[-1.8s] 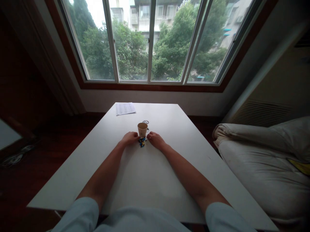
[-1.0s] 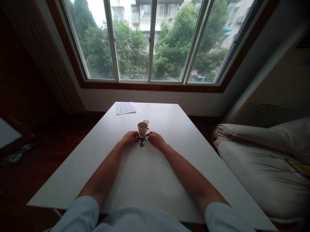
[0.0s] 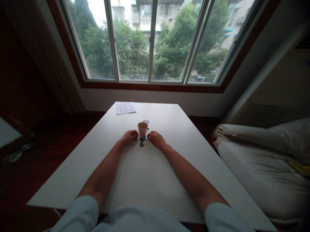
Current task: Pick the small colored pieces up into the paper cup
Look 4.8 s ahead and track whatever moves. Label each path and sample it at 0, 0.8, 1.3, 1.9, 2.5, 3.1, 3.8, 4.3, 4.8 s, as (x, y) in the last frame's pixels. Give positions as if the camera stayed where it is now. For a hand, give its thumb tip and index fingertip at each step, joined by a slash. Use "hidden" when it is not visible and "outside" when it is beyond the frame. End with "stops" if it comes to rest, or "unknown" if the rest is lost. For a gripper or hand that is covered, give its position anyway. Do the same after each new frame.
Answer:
left hand: (138, 136)/(138, 137) (138, 129)/(138, 129) (139, 129)/(141, 129) (142, 131)/(145, 128) (142, 132)/(144, 128) (141, 131)/(141, 126) (141, 132)/(142, 126) (138, 130)/(139, 125) (136, 135)/(138, 134)
right hand: (150, 138)/(148, 138) (149, 136)/(149, 137) (151, 135)/(149, 135) (153, 134)/(150, 134) (153, 133)/(150, 134) (155, 132)/(151, 133) (149, 133)/(148, 125) (151, 131)/(150, 125) (149, 139)/(148, 136)

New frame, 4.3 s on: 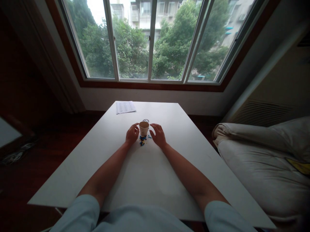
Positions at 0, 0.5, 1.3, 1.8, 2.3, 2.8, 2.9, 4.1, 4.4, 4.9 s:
left hand: (138, 129)/(139, 124) (136, 134)/(138, 133) (135, 139)/(138, 137) (137, 137)/(138, 136) (138, 137)/(139, 135) (138, 136)/(139, 135) (138, 136)/(139, 136) (137, 130)/(139, 131) (137, 131)/(139, 132) (138, 134)/(140, 134)
right hand: (151, 131)/(150, 124) (149, 138)/(148, 135) (151, 137)/(150, 137) (151, 136)/(150, 137) (150, 136)/(149, 137) (151, 136)/(150, 137) (151, 136)/(150, 137) (153, 130)/(150, 125) (149, 132)/(148, 123) (147, 134)/(146, 126)

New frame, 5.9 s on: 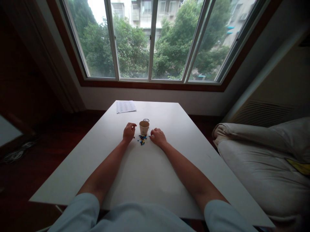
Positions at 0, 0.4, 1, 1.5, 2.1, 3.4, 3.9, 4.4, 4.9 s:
left hand: (134, 127)/(137, 126) (133, 127)/(136, 126) (137, 127)/(138, 123) (143, 130)/(145, 125) (142, 132)/(146, 126) (138, 134)/(138, 135) (137, 138)/(138, 137) (136, 136)/(139, 136) (135, 133)/(136, 133)
right hand: (151, 136)/(152, 135) (152, 135)/(153, 134) (153, 134)/(153, 134) (154, 132)/(151, 132) (154, 132)/(150, 132) (149, 133)/(146, 126) (148, 134)/(146, 126) (154, 130)/(154, 131) (150, 137)/(152, 137)

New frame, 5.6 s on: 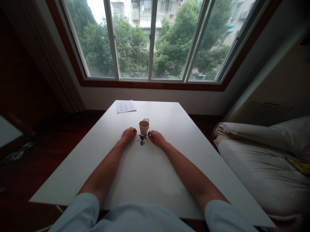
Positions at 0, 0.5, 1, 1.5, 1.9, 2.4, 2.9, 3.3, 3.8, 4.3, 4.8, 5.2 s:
left hand: (136, 133)/(137, 133) (135, 133)/(137, 133) (136, 133)/(137, 133) (135, 134)/(137, 133) (135, 133)/(137, 133) (136, 131)/(137, 131) (137, 131)/(138, 132) (136, 132)/(138, 132) (136, 132)/(137, 131) (135, 128)/(137, 127) (139, 127)/(140, 126) (141, 127)/(142, 126)
right hand: (150, 136)/(149, 137) (156, 133)/(154, 133) (151, 136)/(150, 136) (154, 132)/(151, 132) (154, 132)/(150, 133) (154, 129)/(151, 124) (148, 132)/(147, 124) (148, 133)/(146, 125) (149, 132)/(148, 125) stops

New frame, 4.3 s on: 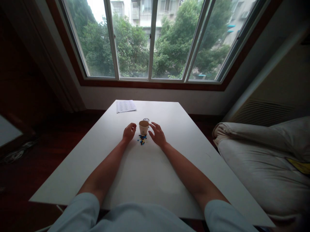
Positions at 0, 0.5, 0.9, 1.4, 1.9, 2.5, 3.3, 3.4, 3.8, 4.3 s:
left hand: (135, 128)/(137, 127) (138, 127)/(140, 126) (140, 127)/(142, 126) (140, 127)/(142, 128) (140, 128)/(143, 128) (144, 130)/(147, 124) (139, 128)/(141, 127) (139, 129)/(141, 129) (140, 132)/(141, 132) (140, 132)/(142, 132)
right hand: (150, 131)/(149, 124) (150, 131)/(149, 124) (150, 131)/(149, 124) (150, 131)/(149, 124) (150, 131)/(149, 124) (150, 131)/(149, 124) (147, 135)/(145, 135) (147, 135)/(145, 135) (146, 138)/(143, 136) (146, 139)/(144, 138)

